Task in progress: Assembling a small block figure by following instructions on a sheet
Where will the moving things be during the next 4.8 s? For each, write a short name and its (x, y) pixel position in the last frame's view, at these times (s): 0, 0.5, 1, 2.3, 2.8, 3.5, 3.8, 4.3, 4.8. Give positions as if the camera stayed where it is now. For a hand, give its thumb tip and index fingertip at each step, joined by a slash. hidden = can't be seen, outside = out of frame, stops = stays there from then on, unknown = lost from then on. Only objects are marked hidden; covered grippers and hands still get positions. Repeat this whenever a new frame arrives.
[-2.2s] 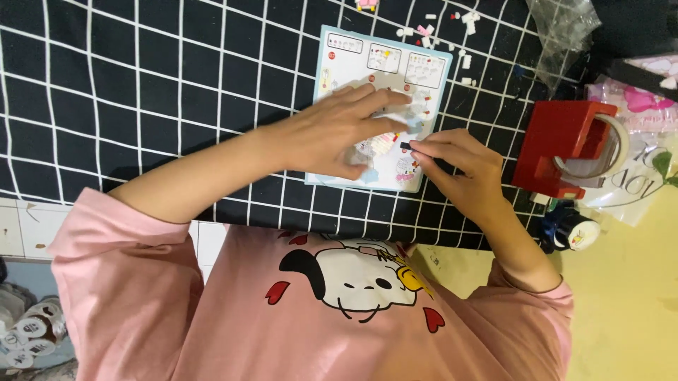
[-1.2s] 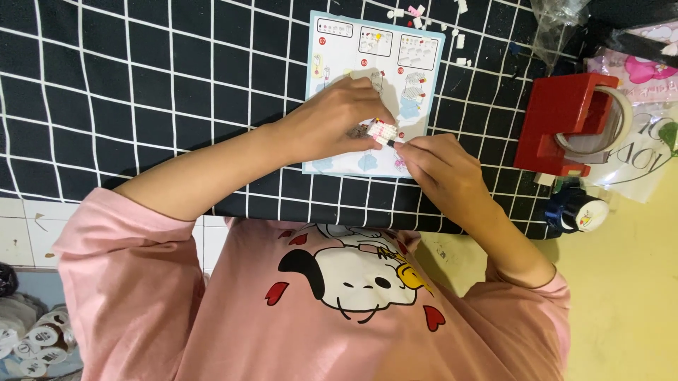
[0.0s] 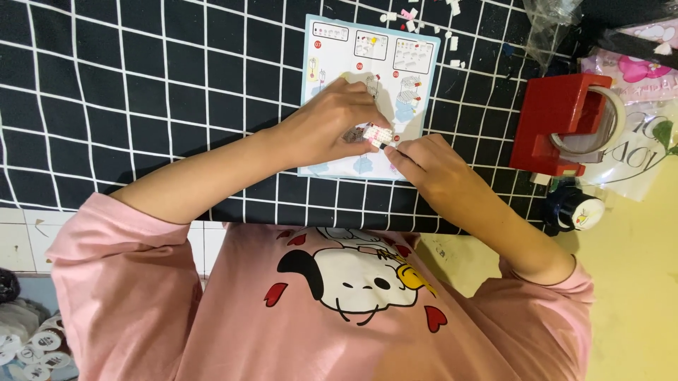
black brick separator tool: (391, 148) (393, 151) (389, 149) (406, 148) stops
left hand: (376, 147)/(385, 127) (376, 145)/(385, 127) (378, 146)/(385, 127) (379, 148)/(385, 125) (377, 144)/(373, 139) stops

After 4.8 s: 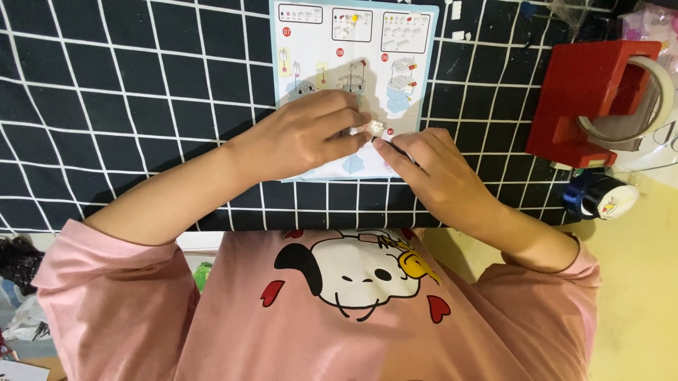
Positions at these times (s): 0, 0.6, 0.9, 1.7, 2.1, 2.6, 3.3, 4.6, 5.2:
left hand: (359, 137)/(354, 141) (357, 136)/(358, 137) (359, 133)/(357, 140) (353, 133)/(355, 138) (359, 140)/(365, 127) (363, 138)/(350, 130) (362, 137)/(361, 120) (365, 131)/(365, 117) (366, 133)/(366, 116)
right hand: (399, 160)/(376, 144) (398, 159)/(374, 145) (397, 159)/(374, 143) (400, 151)/(379, 140) (451, 85)/(448, 87) (440, 88)/(444, 77) (413, 93)/(413, 82) (410, 97)/(411, 69) (409, 98)/(411, 67)

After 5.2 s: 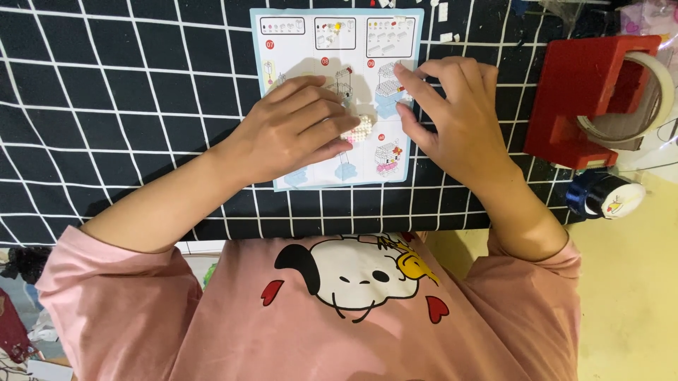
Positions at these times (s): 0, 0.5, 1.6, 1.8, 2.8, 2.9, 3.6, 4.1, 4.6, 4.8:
small white brick: hidden (293, 61) (330, 89) hidden hidden hidden hidden (331, 90) stops
left hand: (354, 140)/(352, 122) (305, 61)/(303, 55) (335, 91)/(320, 84) (344, 118)/(333, 93) (342, 133)/(349, 136) (343, 134)/(348, 136) (342, 132)/(351, 133) (347, 137)/(342, 120) (341, 149)/(348, 125) (341, 146)/(347, 124)
right hand: (400, 100)/(398, 69) (429, 73)/(434, 51) (410, 101)/(412, 91) (410, 98)/(410, 94) (403, 102)/(398, 75) (404, 101)/(398, 74) (403, 102)/(403, 77) (403, 102)/(412, 64) (402, 104)/(409, 85) (401, 104)/(407, 72)

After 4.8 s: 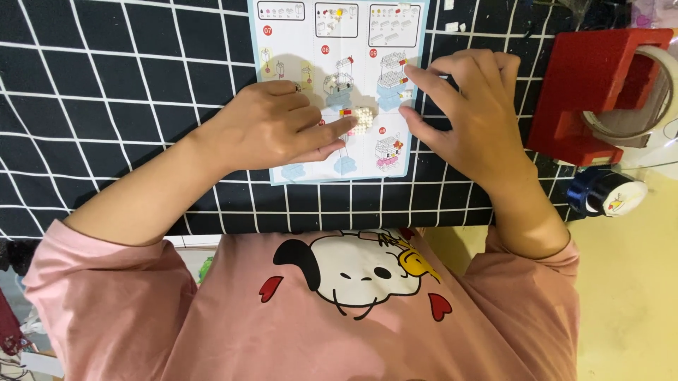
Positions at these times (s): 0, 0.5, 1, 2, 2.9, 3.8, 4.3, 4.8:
white and pink block figure: (359, 120) (361, 121) (357, 122) (357, 122) (351, 129) (363, 134) (364, 128) (364, 128)
left hand: (340, 143)/(346, 121) (342, 135)/(345, 120) (341, 139)/(340, 127) (346, 146)/(341, 102) (364, 153)/(333, 117) (356, 141)/(355, 131) (357, 146)/(352, 107) (358, 149)/(354, 98)
right hand: (402, 100)/(409, 68) (401, 104)/(402, 68) (401, 104)/(401, 68) (409, 94)/(414, 93) (371, 148)/(386, 117) (372, 141)/(365, 130) (434, 89)/(414, 74) (439, 90)/(408, 66)

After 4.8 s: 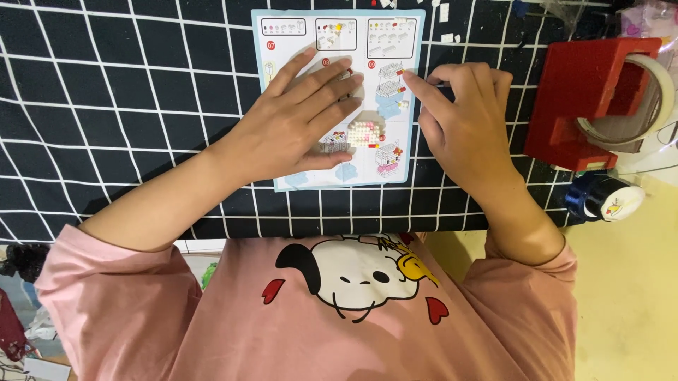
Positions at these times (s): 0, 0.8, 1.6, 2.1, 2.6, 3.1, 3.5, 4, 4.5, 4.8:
right hand: (438, 96)/(408, 73) (431, 96)/(402, 73) (436, 97)/(403, 75) (435, 97)/(404, 75) (433, 96)/(403, 76) (434, 96)/(403, 76) (426, 97)/(398, 76) (431, 98)/(402, 73) (428, 98)/(403, 75) (415, 104)/(414, 94)

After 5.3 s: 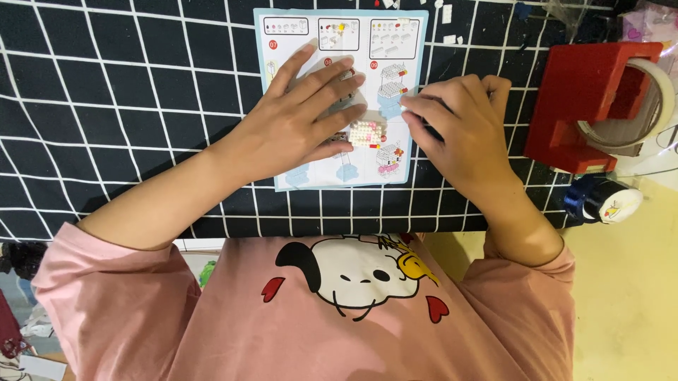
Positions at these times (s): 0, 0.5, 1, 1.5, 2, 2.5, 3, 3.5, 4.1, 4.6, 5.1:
tiny white brick: (404, 108) (402, 110) (363, 143) (356, 138) (358, 137) (358, 136) (357, 134) hidden hidden hidden hidden
left hand: (357, 146)/(358, 109) (356, 144)/(359, 111) (359, 148)/(358, 115) (352, 143)/(350, 140) (352, 142)/(347, 131) (348, 128)/(339, 139) (348, 129)/(340, 138) (358, 143)/(339, 138) stops
right hand: (405, 105)/(405, 99) (407, 106)/(405, 104) (365, 144)/(366, 139) (362, 138)/(363, 136) (362, 137)/(364, 133) (361, 138)/(363, 139) (363, 137)/(363, 138) (362, 137)/(368, 132) (367, 135)/(369, 129) (361, 136)/(366, 129) (366, 134)/(372, 122)

